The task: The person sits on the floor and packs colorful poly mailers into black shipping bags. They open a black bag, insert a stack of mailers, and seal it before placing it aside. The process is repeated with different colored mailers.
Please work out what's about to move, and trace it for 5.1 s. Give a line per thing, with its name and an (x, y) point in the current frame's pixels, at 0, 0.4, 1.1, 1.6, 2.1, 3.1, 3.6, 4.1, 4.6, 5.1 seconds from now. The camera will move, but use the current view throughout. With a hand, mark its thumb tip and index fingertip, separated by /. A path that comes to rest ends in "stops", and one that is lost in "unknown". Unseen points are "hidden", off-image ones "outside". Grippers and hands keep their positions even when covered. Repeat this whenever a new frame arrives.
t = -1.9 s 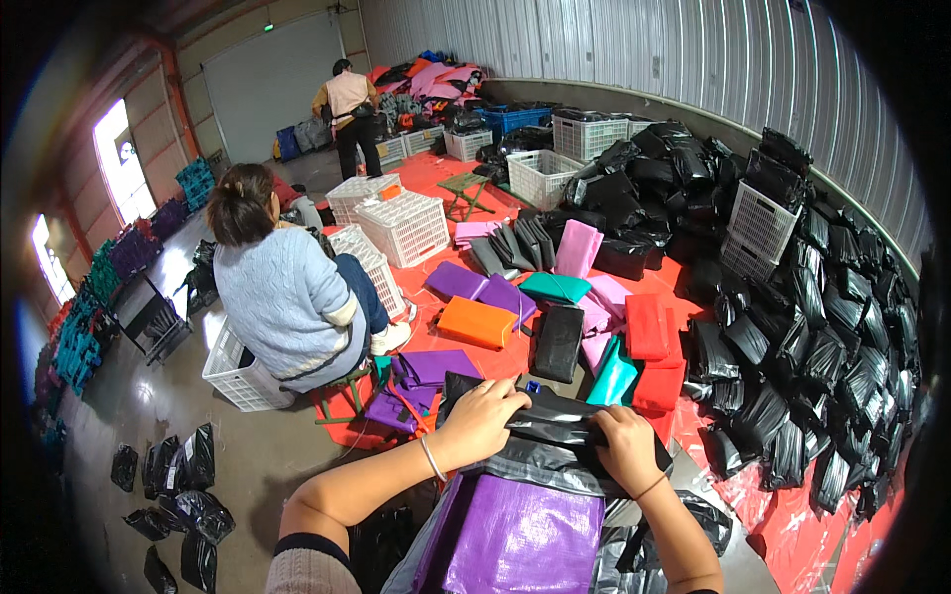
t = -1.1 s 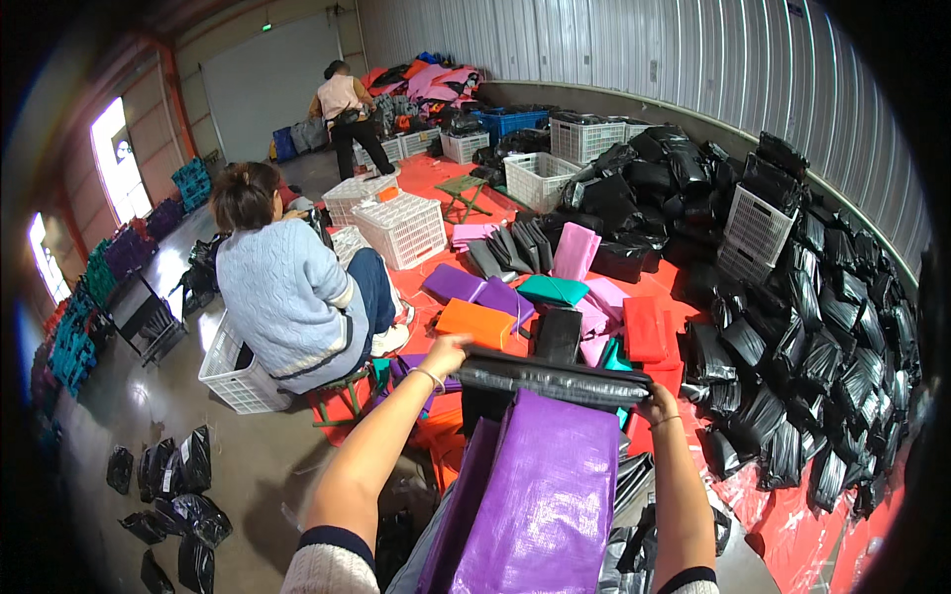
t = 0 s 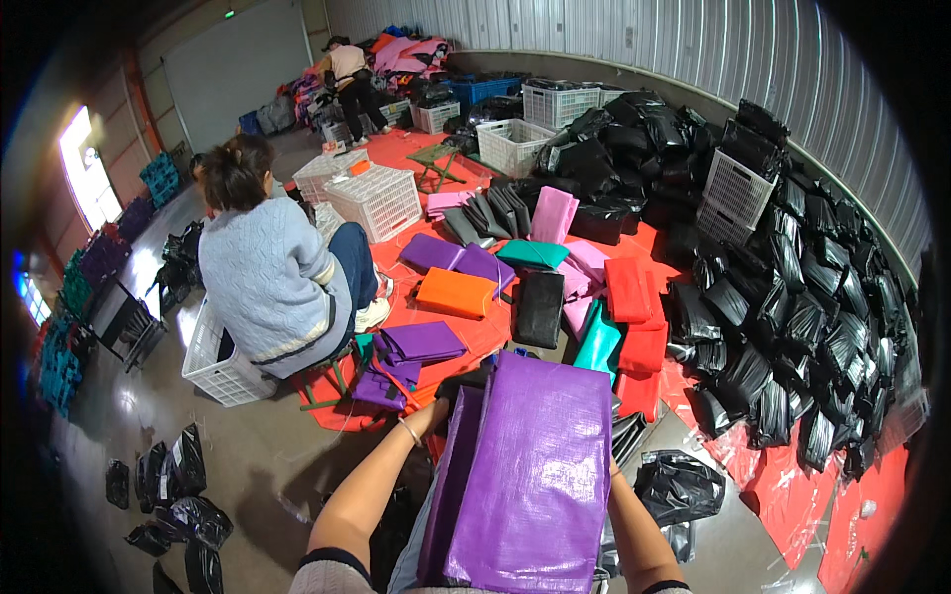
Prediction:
black plastic shipping bag: (464, 383) (467, 372) (518, 343) (517, 387) (518, 379) (524, 394) (555, 400) (548, 435) (543, 435) (526, 470)
stack of folded purple mailers: (528, 472) (528, 472) (528, 472) (528, 472) (528, 472) (514, 511) (537, 507) (526, 554) (513, 572) outside
left hand: (456, 402)/(467, 409) (443, 373)/(449, 360) (449, 333)/(432, 335) (446, 421)/(439, 408) (440, 407)/(437, 409) (467, 457)/(463, 439) (469, 439)/(470, 424) (451, 478)/(455, 473) (452, 483)/(449, 476) (415, 565)/(419, 562)
right hand: (567, 441)/(556, 440) (600, 394)/(595, 382) (594, 354)/(598, 346) (589, 428)/(595, 426) (554, 423)/(559, 417) (563, 491)/(562, 490) (605, 457)/(600, 451) (609, 518)/(623, 499) (575, 506)/(574, 496) (562, 586)/(563, 580)

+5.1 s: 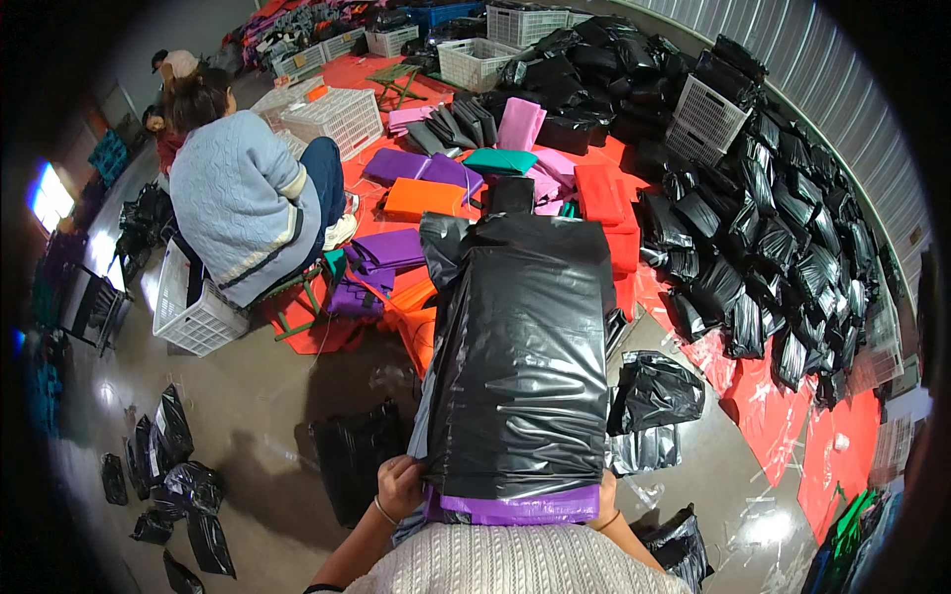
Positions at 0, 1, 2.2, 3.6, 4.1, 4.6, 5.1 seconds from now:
black plastic shipping bag: (520, 356) (516, 359) (513, 370) (521, 308) (513, 246) (506, 368) (511, 385)
stack of folded purple mailers: (517, 506) (514, 496) hidden (512, 290) (487, 233) hidden hidden
left hand: (418, 475)/(423, 470) (434, 488)/(429, 440) (448, 475)/(436, 451) (470, 267)/(464, 267) (431, 195)/(427, 197) (395, 461)/(401, 426) (397, 492)/(404, 462)
right hand: (569, 483)/(569, 476) (583, 494)/(586, 475) (549, 478)/(552, 460) (567, 284)/(590, 271) (593, 202)/(595, 203) (619, 456)/(619, 420) (616, 491)/(613, 470)

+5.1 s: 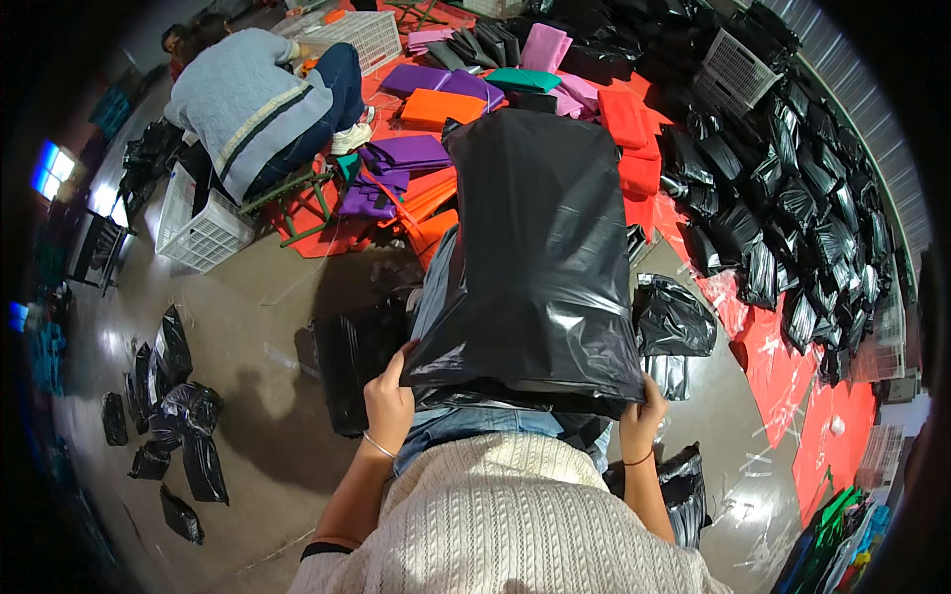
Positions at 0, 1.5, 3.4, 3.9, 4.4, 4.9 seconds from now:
black plastic shipping bag: (532, 260) (535, 280) (534, 269) (536, 280) (538, 270) (538, 247)
left hand: (400, 375)/(410, 338) (397, 403)/(393, 407) (553, 325)/(598, 245) (527, 332)/(587, 269) (533, 322)/(586, 275) (542, 346)/(568, 279)
right hand: (634, 397)/(633, 374) (482, 449)/(485, 445) (512, 331)/(501, 295) (544, 410)/(527, 392) (549, 362)/(551, 360) (550, 321)/(554, 304)

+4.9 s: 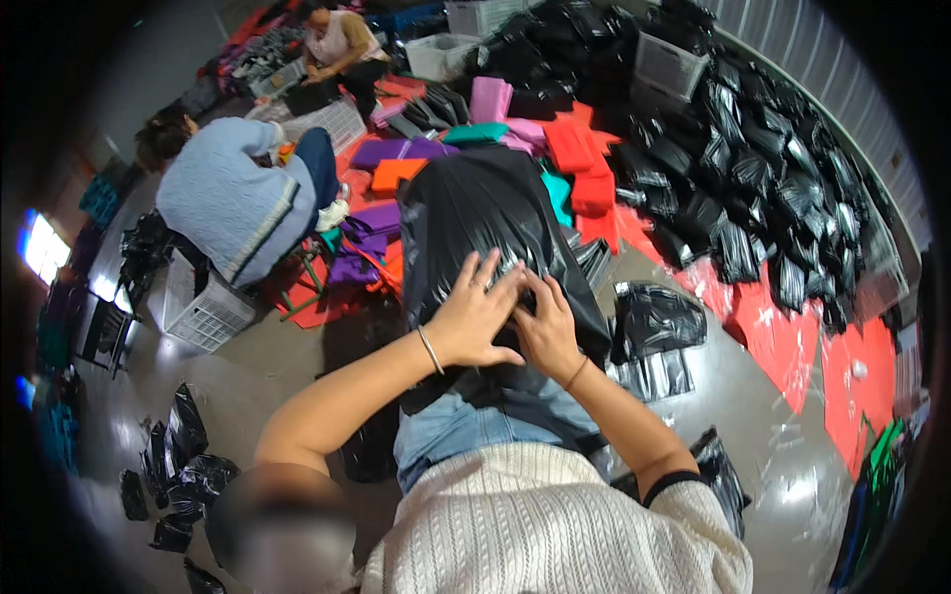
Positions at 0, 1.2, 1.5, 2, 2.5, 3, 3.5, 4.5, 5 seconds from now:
black plastic shipping bag: (487, 260) (498, 256) (478, 246) (473, 242) (452, 258) (459, 254) (467, 241) (463, 224) (458, 233)
left hand: (512, 346)/(519, 280) (485, 323)/(512, 283) (483, 328)/(508, 291) (483, 326)/(498, 281) (404, 385)/(377, 363) (411, 407)/(420, 410) (381, 334)/(387, 339) (421, 332)/(420, 292) (432, 297)/(423, 259)
right hand: (513, 322)/(514, 306) (618, 321)/(617, 343) (542, 248)/(540, 261) (507, 231)/(506, 192) (451, 330)/(409, 283) (436, 333)/(400, 294) (440, 337)/(389, 298) (415, 262)/(398, 237) (544, 267)/(557, 219)

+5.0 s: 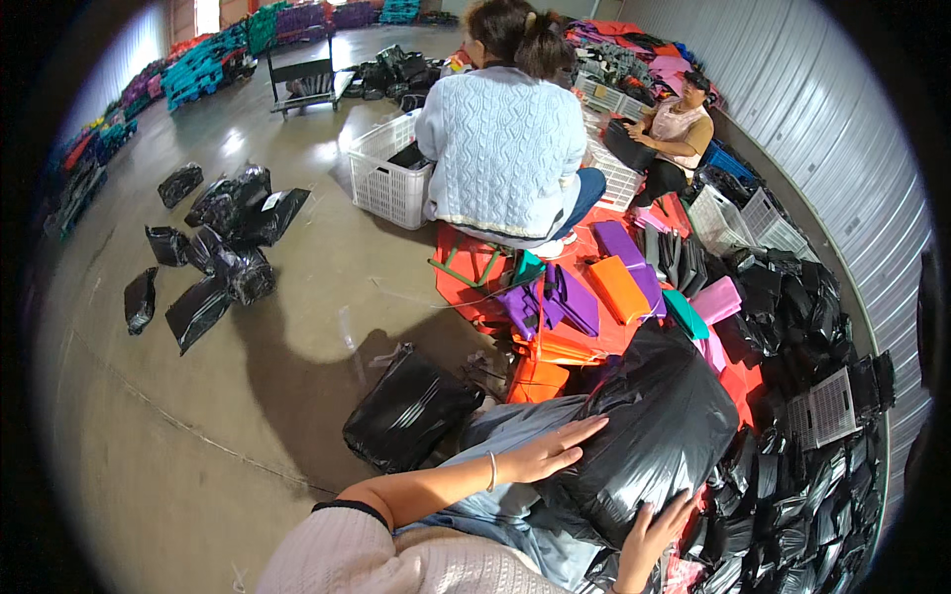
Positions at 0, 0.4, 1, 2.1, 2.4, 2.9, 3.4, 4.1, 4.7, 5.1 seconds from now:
black plastic shipping bag: (642, 431) (645, 443) (634, 450) (649, 470) (653, 473) (652, 471) (644, 469) (661, 451) (492, 479) (367, 455)
filled black plastic package: (409, 411) (409, 411) (405, 414) (351, 368) (351, 368) (351, 368) (379, 334) (362, 323) stops
flat black plastic bundle: hidden hidden hidden (415, 414) (419, 394) (445, 341) stops
left hand: (585, 456)/(606, 419) (511, 444)/(506, 404) (376, 449)/(393, 468) (366, 447)/(382, 471) (383, 428)/(394, 442) (301, 407)/(310, 427) (382, 373)/(379, 375) (579, 414)/(579, 417) (383, 414)/(411, 424) (305, 410)/(333, 424)
right hand: (650, 507)/(691, 489) (657, 531)/(647, 522) (638, 545)/(623, 535) (661, 565)/(646, 553) (661, 569)/(647, 556) (657, 568)/(646, 554) (650, 569)/(643, 559) (631, 529)/(626, 512) (519, 451)/(480, 462) (384, 408)/(385, 431)

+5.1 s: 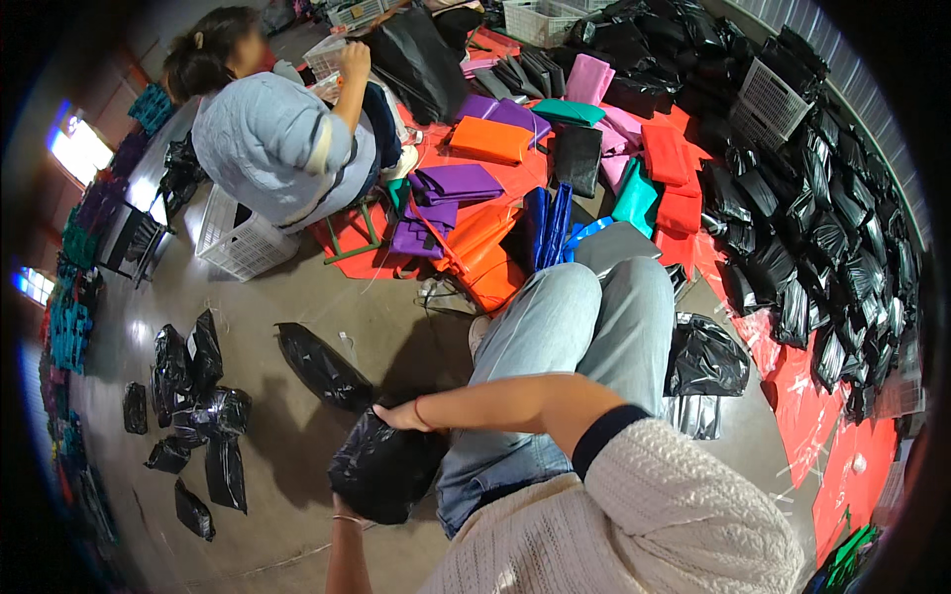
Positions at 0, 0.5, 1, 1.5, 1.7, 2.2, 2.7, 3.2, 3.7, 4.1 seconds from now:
black plastic shipping bag: (386, 463) (396, 435) stops
folded purple mailer with black strap: (456, 184) (456, 184) (456, 184) (453, 184) (456, 188) (483, 165) (500, 147) (550, 141) (592, 341) (596, 328)
folded purple mailer with black strap: (423, 229) (423, 229) (423, 229) (423, 229) (423, 239) (445, 232) (460, 230) (489, 137) (531, 328) (539, 315)
left hand: (331, 468)/(360, 457) (339, 442)/(318, 428) (453, 262)/(452, 254) (414, 230)/(407, 217) (412, 235)/(389, 237) (428, 237)/(416, 250) (452, 250)/(449, 247) (496, 195)/(498, 182) (518, 375)/(517, 357) (550, 402)/(513, 344)
right hand: (370, 414)/(393, 427) (443, 401)/(432, 390) (504, 229)/(502, 227) (453, 195)/(449, 208) (453, 197)/(455, 207) (488, 170)/(494, 170) (524, 154)/(521, 155) (588, 158)/(581, 152) (614, 382)/(628, 358) (626, 291)/(654, 255)

